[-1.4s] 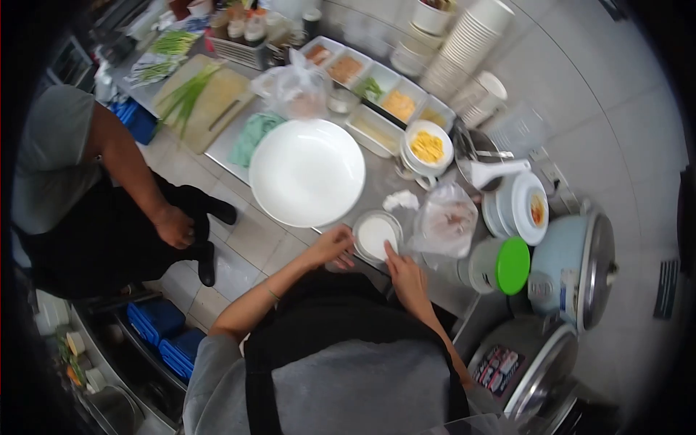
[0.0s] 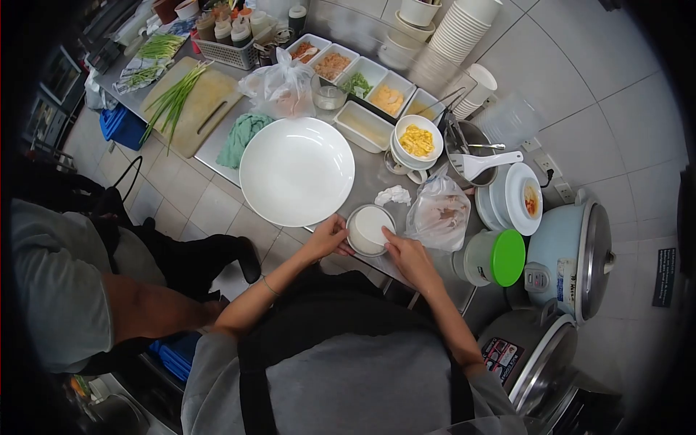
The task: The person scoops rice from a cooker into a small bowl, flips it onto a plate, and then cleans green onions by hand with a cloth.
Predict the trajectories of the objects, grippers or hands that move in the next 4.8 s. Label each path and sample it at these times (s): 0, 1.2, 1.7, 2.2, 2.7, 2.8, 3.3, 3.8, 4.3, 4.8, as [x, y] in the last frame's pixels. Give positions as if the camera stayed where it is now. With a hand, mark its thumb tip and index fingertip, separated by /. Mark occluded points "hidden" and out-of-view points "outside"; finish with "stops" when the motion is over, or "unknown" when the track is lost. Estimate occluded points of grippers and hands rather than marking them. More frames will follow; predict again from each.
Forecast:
small metal rice mold bowl: [370, 231] [369, 231] [377, 225] [292, 171] [315, 164] [315, 164] [246, 144] [230, 145] [256, 139] [344, 177]
white plastic rice paddle: [376, 226] [390, 228] [430, 211] [411, 187] [433, 210] [437, 207] [324, 169] [282, 165] [413, 101] [366, 115]
round mound of white rice: [367, 233] [368, 232] [377, 226] [291, 170] hidden hidden hidden hidden [310, 159] [310, 159]
round metal mold insert disc: hidden hidden hidden hidden [316, 160] [317, 159] [315, 160] [310, 156] [325, 163] [344, 171]
left hand: [348, 230]/[345, 228] [351, 231]/[344, 230] [353, 223]/[346, 221] [269, 169]/[290, 155] [325, 188]/[315, 152] [326, 186]/[315, 157] [254, 138]/[226, 129] [226, 137]/[215, 121] [229, 131]/[244, 122] [312, 153]/[344, 157]
right hand: [388, 245]/[384, 228] [400, 245]/[399, 230] [410, 231]/[406, 234] [380, 202]/[372, 186] [409, 218]/[398, 208] [414, 217]/[404, 206] [338, 192]/[337, 187] [301, 179]/[307, 176] [403, 133]/[407, 132] [377, 143]/[381, 139]

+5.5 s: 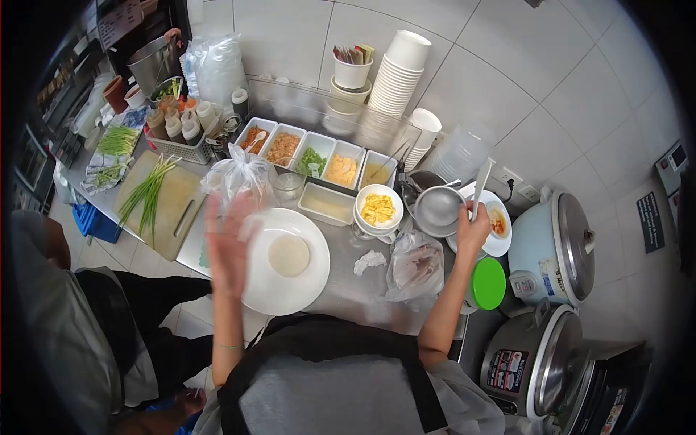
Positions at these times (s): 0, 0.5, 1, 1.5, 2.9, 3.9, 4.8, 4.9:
small metal rice mold bowl: [439, 211] [425, 208] stops
white plastic rice paddle: [482, 182] [448, 191] [425, 210] stops
round metal mold insert disc: [438, 211] [422, 210] hidden hidden hidden hidden hidden hidden
left hand: [207, 232]/[218, 195] [177, 292]/[189, 296] [286, 335]/[287, 335] [274, 336]/[269, 341] [292, 355]/[286, 362] [291, 355]/[285, 361] [289, 351]/[284, 357] [289, 349]/[283, 353]
right hand: [462, 206]/[466, 206] [459, 213]/[467, 201] [412, 226]/[409, 224] [328, 259]/[324, 256] [321, 262]/[316, 259] [320, 262]/[314, 260] stops

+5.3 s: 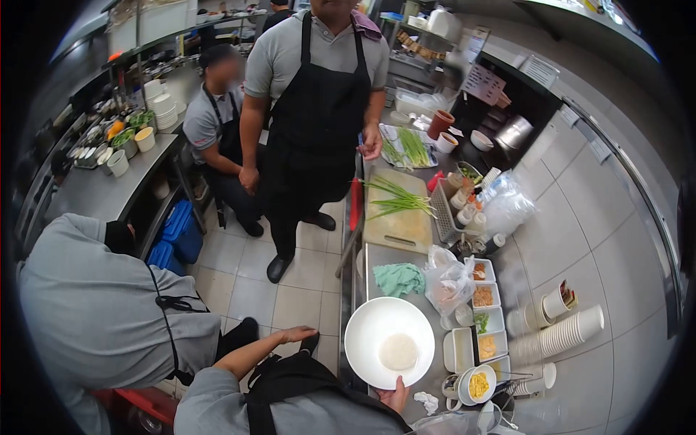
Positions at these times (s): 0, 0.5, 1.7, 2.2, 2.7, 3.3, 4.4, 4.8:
large white plate: [389, 343] [359, 327] [359, 226] [348, 173] [328, 136] [354, 132] [319, 95] [320, 83]
round mound of white rice: [398, 351] [372, 337] [374, 228] [359, 173] [339, 138] [363, 134] [327, 95] [327, 82]
left hand: [317, 331]/[315, 331] [325, 283]/[349, 291] [318, 204]/[336, 207] [313, 145]/[330, 152] [295, 132]/[293, 136] [315, 124]/[315, 129] [308, 98]/[308, 103] [309, 88]/[311, 92]
right hand: [401, 378]/[403, 371] [382, 367]/[386, 356] [394, 254]/[393, 250] [377, 197]/[376, 199] [350, 144]/[346, 149] [370, 141]/[373, 144] [335, 103]/[338, 105] [339, 84]/[338, 88]

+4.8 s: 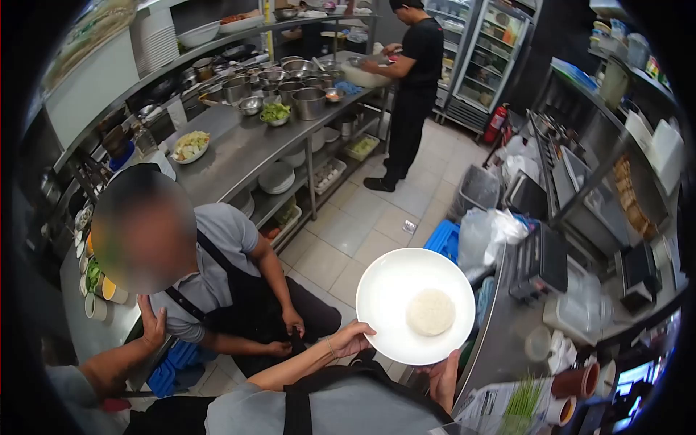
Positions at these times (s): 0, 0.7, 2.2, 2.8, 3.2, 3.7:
large white plate: [415, 306] [275, 139] hidden hidden hidden hidden
round mound of white rice: [431, 312] [283, 136] hidden hidden hidden hidden
left hand: [373, 331]/[384, 321] [274, 157]/[272, 154] [566, 312]/[575, 317] [543, 321]/[544, 330] [535, 332]/[536, 341] [550, 416]/[561, 422]
right hand: [454, 350]/[452, 334] [492, 239]/[484, 234] [529, 333]/[531, 327] [556, 334]/[555, 329] [552, 379]/[554, 377] outside

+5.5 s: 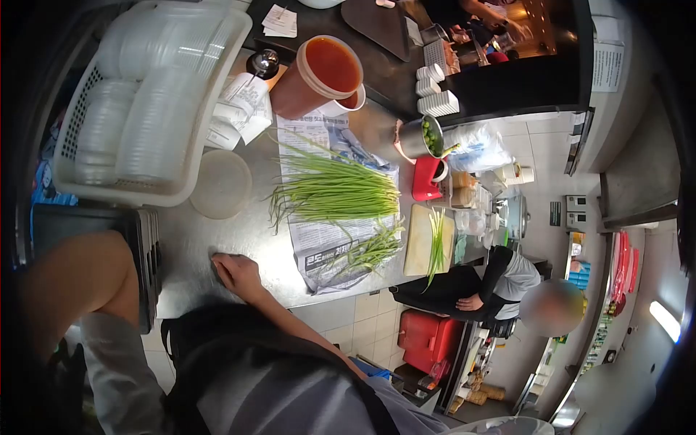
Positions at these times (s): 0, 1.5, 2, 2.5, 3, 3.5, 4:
small square white sauce dish: hidden [530, 152] [466, 109] [446, 91] [394, 75] stops
squeeze bottle of brown sauce: [464, 197] [464, 197] [464, 197] [464, 197] [464, 197] [464, 197] [505, 184]
right hand: [217, 265]/[217, 261] [517, 272]/[512, 261] [453, 111]/[460, 107] [456, 95]/[454, 94] [392, 88]/[398, 82] [451, 195]/[461, 204] [502, 178]/[516, 188]

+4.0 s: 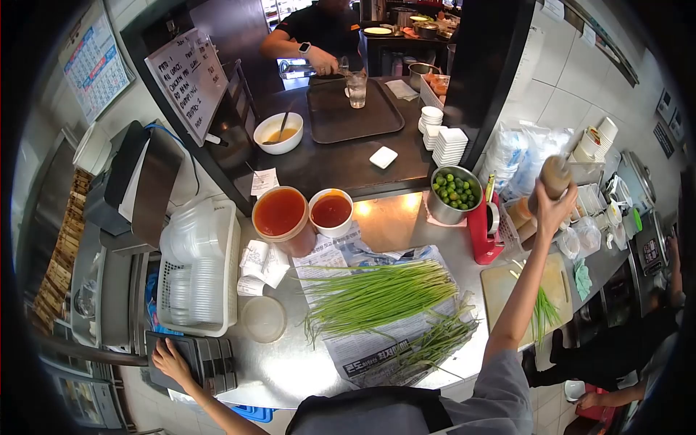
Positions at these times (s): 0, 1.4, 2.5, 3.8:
squeeze bottle of brown sauce: [552, 183] [421, 141] [528, 201] [542, 236]
left hand: [167, 341]/[157, 340] [167, 341]/[158, 341] [168, 341]/[160, 341] [384, 337]/[373, 325]
right hand: [540, 181]/[568, 177] [395, 147]/[397, 143] [520, 210]/[542, 188] [580, 287]/[583, 281]

